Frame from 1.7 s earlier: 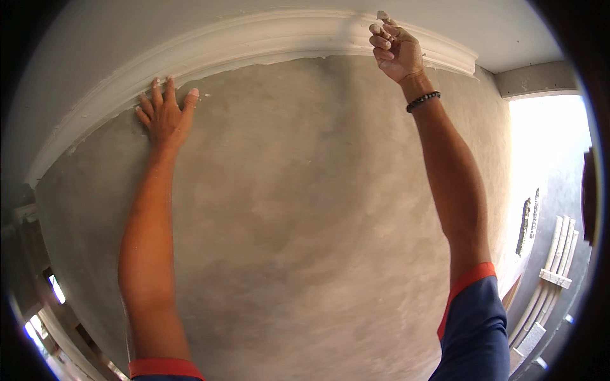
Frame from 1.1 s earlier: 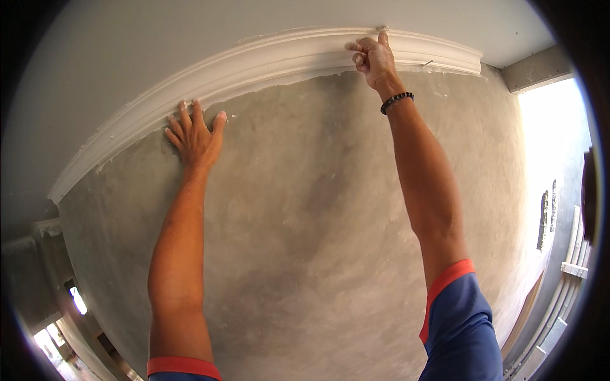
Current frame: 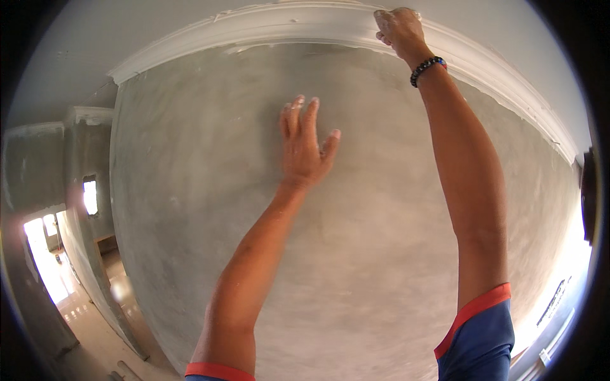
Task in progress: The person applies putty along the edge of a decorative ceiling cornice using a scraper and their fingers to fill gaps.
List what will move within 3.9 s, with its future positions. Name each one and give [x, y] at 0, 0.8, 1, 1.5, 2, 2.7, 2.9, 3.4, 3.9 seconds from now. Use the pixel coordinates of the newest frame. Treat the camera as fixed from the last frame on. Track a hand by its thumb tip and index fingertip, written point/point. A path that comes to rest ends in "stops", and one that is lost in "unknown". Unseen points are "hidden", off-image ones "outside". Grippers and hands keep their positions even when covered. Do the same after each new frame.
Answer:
small putty scraper: [380, 15] [243, 10] [218, 25] [219, 46] [241, 43] [226, 45] [242, 44] [311, 40] [396, 53]
left hand: [337, 133]/[314, 102] [347, 140]/[329, 107] [345, 141]/[327, 106] [337, 141]/[325, 107] [348, 141]/[329, 105] [344, 140]/[327, 105] [345, 140]/[330, 111] [339, 142]/[326, 116] [340, 147]/[330, 119]
right hand: [379, 23]/[384, 28] [237, 20]/[243, 17] [216, 31]/[217, 29] [228, 58]/[219, 48] [258, 50]/[243, 39] [249, 49]/[227, 41] [266, 49]/[241, 41] [342, 51]/[311, 36] [432, 74]/[398, 50]

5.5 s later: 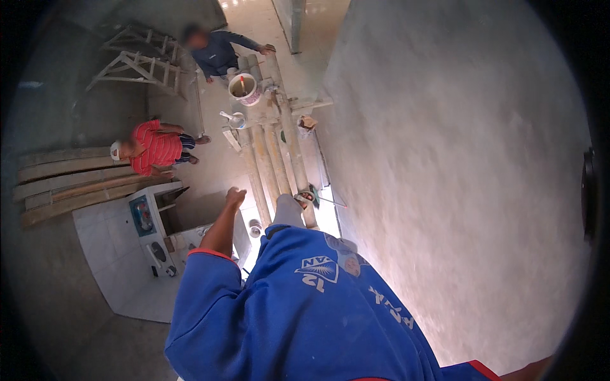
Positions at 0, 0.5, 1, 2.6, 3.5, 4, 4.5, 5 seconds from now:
left hand: [245, 192]/[239, 189] [257, 167]/[251, 162] [313, 54]/[314, 40] unknown

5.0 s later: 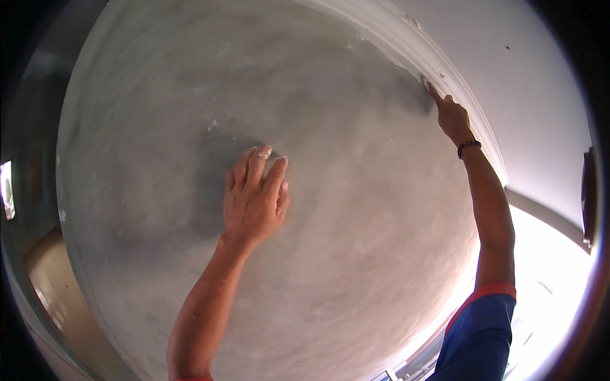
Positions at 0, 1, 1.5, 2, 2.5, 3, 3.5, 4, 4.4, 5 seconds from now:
small putty scraper: [426, 82] [442, 86] [422, 42] outside outside outside outside outside [335, 18] [428, 88]
left hand: [279, 185]/[283, 161] [275, 186]/[279, 164] [277, 187]/[280, 165] [294, 189]/[296, 166] [279, 186]/[277, 163] [295, 189]/[295, 165] [296, 186]/[295, 163] [294, 187]/[294, 165] [288, 189]/[291, 169] [277, 193]/[279, 168]
right hand: [446, 109]/[429, 84] [433, 89]/[435, 81] [419, 39]/[418, 41] outside outside outside outside outside [364, 39]/[335, 13] [445, 111]/[430, 87]

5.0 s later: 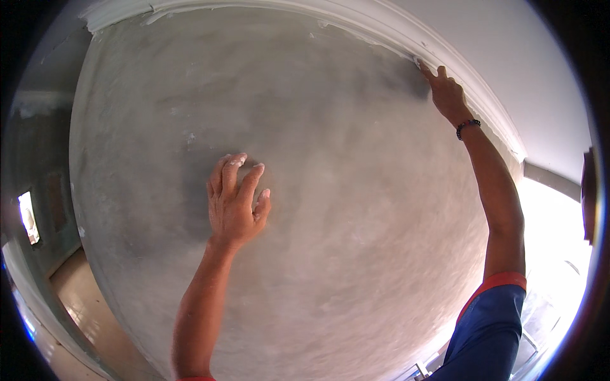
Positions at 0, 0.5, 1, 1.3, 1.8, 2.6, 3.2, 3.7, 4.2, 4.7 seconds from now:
small putty scraper: [417, 62] [432, 59] [363, 32] [298, 20] [296, 23] [289, 23] [291, 23] [160, 10] [113, 21] [151, 7]
left hand: [263, 192]/[260, 168] [269, 192]/[264, 169] [269, 226]/[261, 202] [151, 78]/[144, 64] outside outside [111, 5]/[106, 2] [128, 96]/[125, 96] [123, 98]/[117, 96] [128, 95]/[121, 94]
right hand: [440, 84]/[419, 60] [427, 75]/[430, 61] [314, 54]/[316, 34] [288, 37]/[296, 23] [284, 45]/[296, 26] [278, 45]/[291, 26] [281, 45]/[292, 27] [180, 24]/[159, 4] [125, 26]/[117, 17] outside/[152, 1]

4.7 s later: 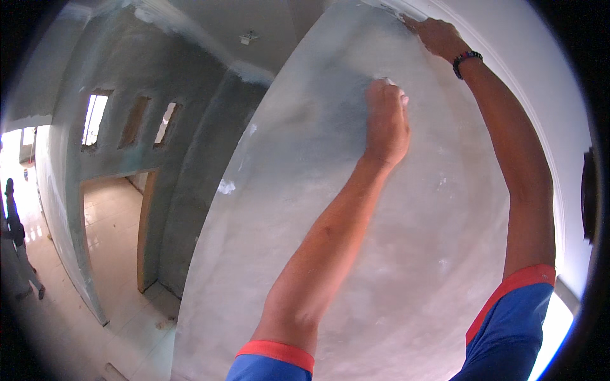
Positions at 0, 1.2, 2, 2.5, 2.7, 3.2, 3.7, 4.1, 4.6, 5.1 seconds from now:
small putty scraper: [401, 17] [419, 27] [399, 20] [477, 81] [501, 107] [498, 109] [496, 110] [493, 111] [430, 34] outside
left hand: [404, 99]/[404, 95] [405, 102]/[405, 98] [402, 99]/[401, 95] [401, 102]/[401, 98] [400, 97]/[399, 92] [421, 107]/[408, 88] [428, 121]/[419, 101] [388, 95]/[384, 94] [396, 98]/[394, 94] [392, 94]/[391, 90]
right hand: [428, 31]/[404, 12] [425, 40]/[418, 25] [422, 38]/[400, 18] [497, 104]/[480, 80] [512, 128]/[500, 102] unknown

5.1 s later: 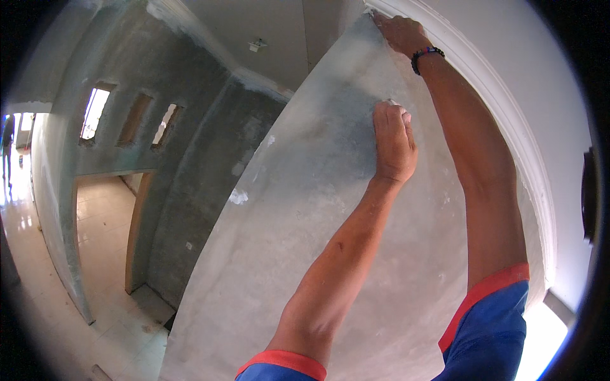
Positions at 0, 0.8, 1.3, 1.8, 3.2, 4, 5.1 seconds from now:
small putty scraper: [372, 13] [436, 57] [426, 46] [410, 39] [400, 33] [414, 47] [532, 166]
left hand: [405, 116]/[404, 112] [404, 118]/[404, 112] [413, 122]/[413, 119] [409, 121]/[408, 115] [410, 120]/[407, 114] [399, 117]/[398, 113] [394, 119]/[391, 118]
right hand: [389, 28]/[372, 11] [457, 78]/[438, 55] [442, 66]/[430, 43] [423, 60]/[415, 47] [400, 25]/[398, 32] [424, 62]/[419, 46] [529, 162]/[528, 167]

